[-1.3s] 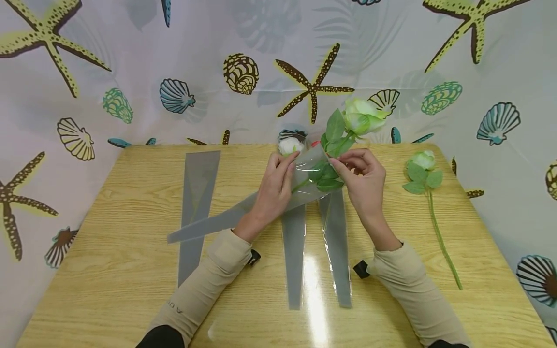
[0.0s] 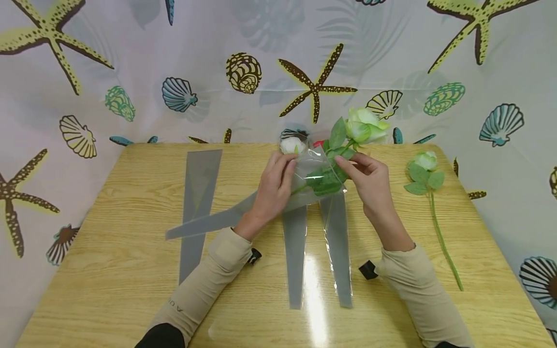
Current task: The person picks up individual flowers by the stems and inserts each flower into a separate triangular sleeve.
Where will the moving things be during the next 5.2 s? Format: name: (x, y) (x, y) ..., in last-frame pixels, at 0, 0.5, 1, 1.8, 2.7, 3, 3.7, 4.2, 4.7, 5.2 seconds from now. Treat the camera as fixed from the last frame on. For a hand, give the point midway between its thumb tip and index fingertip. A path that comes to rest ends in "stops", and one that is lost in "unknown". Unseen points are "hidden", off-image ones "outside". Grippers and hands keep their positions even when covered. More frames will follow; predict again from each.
pale green rose: (331, 163) (327, 165) (326, 163) (320, 167) (319, 164) (318, 164) (310, 172) stops
gray triangular plastic sleeve: (267, 200) (263, 204) (259, 206) (256, 204) (257, 198) (257, 198) (252, 195) (251, 199) stops
left hand: (298, 161) (301, 161) (318, 173) (314, 173) (312, 165) (312, 165) (312, 166) (308, 160) stops
right hand: (338, 160) (331, 162) (327, 165) (323, 170) (321, 164) (319, 168) (314, 179) (327, 178) (355, 164) (360, 151)

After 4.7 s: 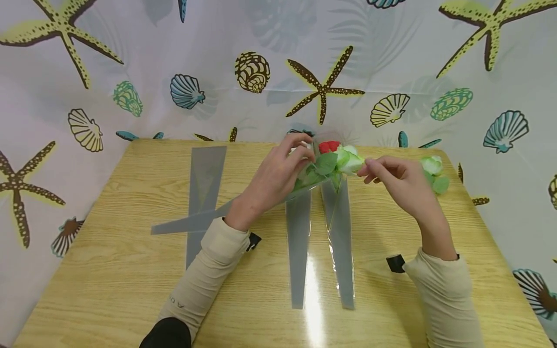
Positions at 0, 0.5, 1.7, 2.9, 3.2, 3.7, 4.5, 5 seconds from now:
pale green rose: (315, 172) (314, 173) (309, 181) (307, 186) (306, 189) (309, 189) (327, 182) (326, 167)
gray triangular plastic sleeve: (254, 201) (254, 201) (253, 203) (249, 205) (248, 204) (250, 207) (265, 200) (293, 184)
left hand: (311, 162) (312, 164) (317, 171) (317, 172) (317, 173) (316, 172) (339, 163) (308, 169)
right hand: (361, 167) (366, 155) (346, 161) (328, 173) (322, 175) (330, 172) (302, 184) (330, 160)

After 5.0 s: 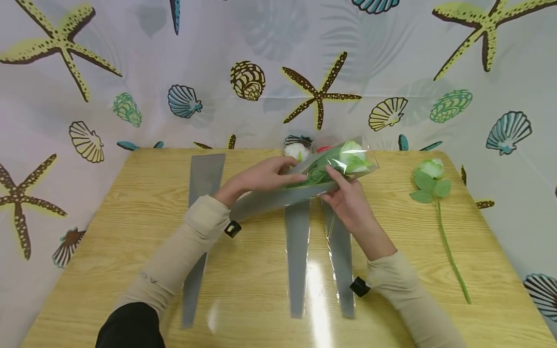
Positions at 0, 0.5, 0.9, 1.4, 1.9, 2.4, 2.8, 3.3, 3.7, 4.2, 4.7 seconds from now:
pale green rose: (320, 173) (328, 174) (310, 167) (261, 169) stops
gray triangular plastic sleeve: (283, 192) (309, 216) (299, 216) (264, 219) (273, 219) (266, 235) stops
gray triangular plastic sleeve: (202, 194) (202, 194) (202, 194) (202, 194) (202, 194) (203, 231) (185, 235) hidden (240, 212) (269, 194) (275, 206)
left hand: (305, 174) (319, 186) (310, 177) (265, 171) (264, 173) (219, 166) (216, 175) (239, 164) (289, 186) (308, 177) (317, 183)
right hand: (327, 165) (330, 162) (328, 163) (366, 149) (359, 152) (348, 157) (329, 166) (307, 174) (313, 176) (321, 180) (319, 190)

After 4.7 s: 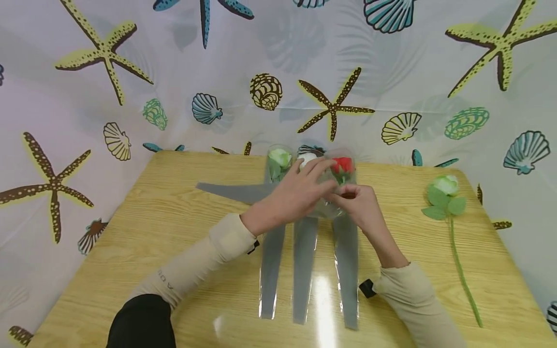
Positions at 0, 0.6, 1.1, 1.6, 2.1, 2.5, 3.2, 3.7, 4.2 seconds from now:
gray triangular plastic sleeve: (283, 196) (306, 201) (305, 205) (293, 219) (300, 204) (293, 201) (285, 204) stops
left hand: (327, 190) (326, 186) (320, 188) (341, 204) (325, 203) (323, 208) stops
right hand: (329, 197) (338, 179) (334, 189) (323, 206) (336, 195) (328, 201) (322, 205) (323, 202) (326, 202)

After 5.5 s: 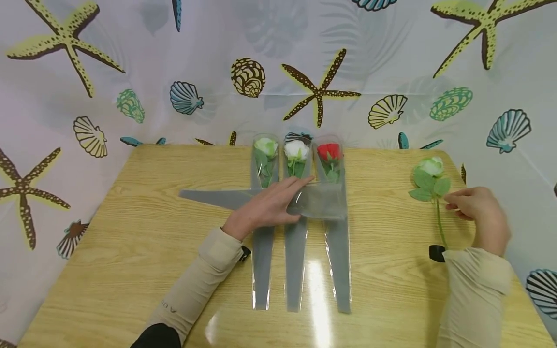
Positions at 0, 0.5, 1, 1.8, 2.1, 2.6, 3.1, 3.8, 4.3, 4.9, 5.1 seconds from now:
gray triangular plastic sleeve: (275, 200) (275, 200) (274, 200) (274, 200) (274, 199) (271, 196) (270, 197) (270, 197) (265, 198) stops
pale green rose: (437, 200) hidden hidden (466, 135) (444, 134) (387, 145) (345, 157) (334, 168) (327, 173) stops
left hand: (307, 195) (307, 195) (307, 195) (306, 195) (306, 194) (304, 186) stops

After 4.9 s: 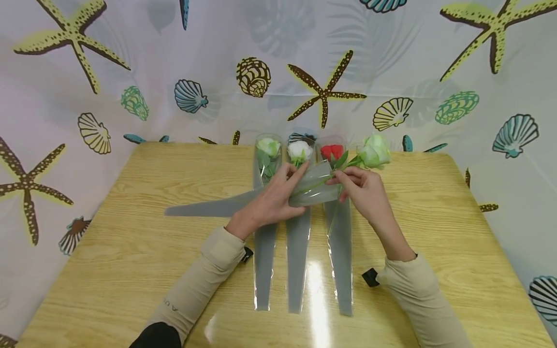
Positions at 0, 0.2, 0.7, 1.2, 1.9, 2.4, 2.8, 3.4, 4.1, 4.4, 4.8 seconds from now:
gray triangular plastic sleeve: (267, 197) (267, 197) (267, 195) (266, 195) (267, 194) (264, 199) (261, 200) (258, 195) (255, 189) stops
pale green rose: (333, 175) (332, 176) (331, 177) (330, 173) (327, 172) (324, 177) (322, 177) (314, 181) (314, 176) (311, 176) (307, 177)
left hand: (307, 183) (308, 184) (310, 184) (310, 182) (310, 179) (303, 171) (299, 171) (297, 168) (290, 161) stops
right hand: (330, 175) (329, 175) (331, 172) (336, 166) (336, 169) (332, 171) (330, 172) (326, 177) (347, 156) (345, 158) (343, 161)

